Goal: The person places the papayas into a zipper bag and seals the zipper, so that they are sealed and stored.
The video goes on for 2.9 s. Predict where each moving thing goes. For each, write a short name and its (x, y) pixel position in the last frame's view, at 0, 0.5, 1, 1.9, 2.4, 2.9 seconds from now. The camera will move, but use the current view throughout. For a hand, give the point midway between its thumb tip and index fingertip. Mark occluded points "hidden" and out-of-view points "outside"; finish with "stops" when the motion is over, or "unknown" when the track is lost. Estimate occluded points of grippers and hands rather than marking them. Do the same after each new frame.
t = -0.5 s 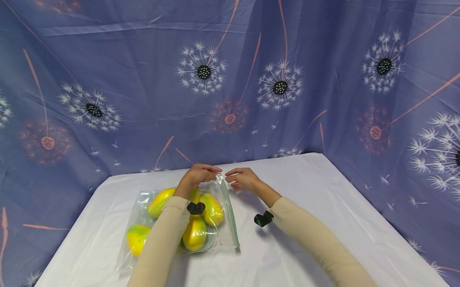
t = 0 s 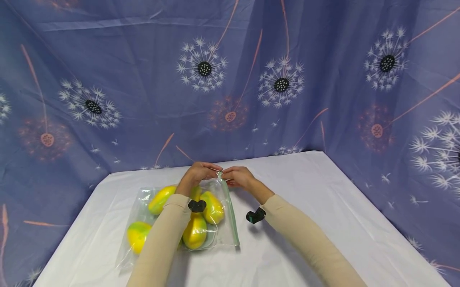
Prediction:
left hand: (219, 173) (219, 173) (219, 173) (215, 169) (213, 167) (211, 165)
right hand: (220, 175) (221, 175) (222, 179) (226, 202) (229, 216) (233, 229)

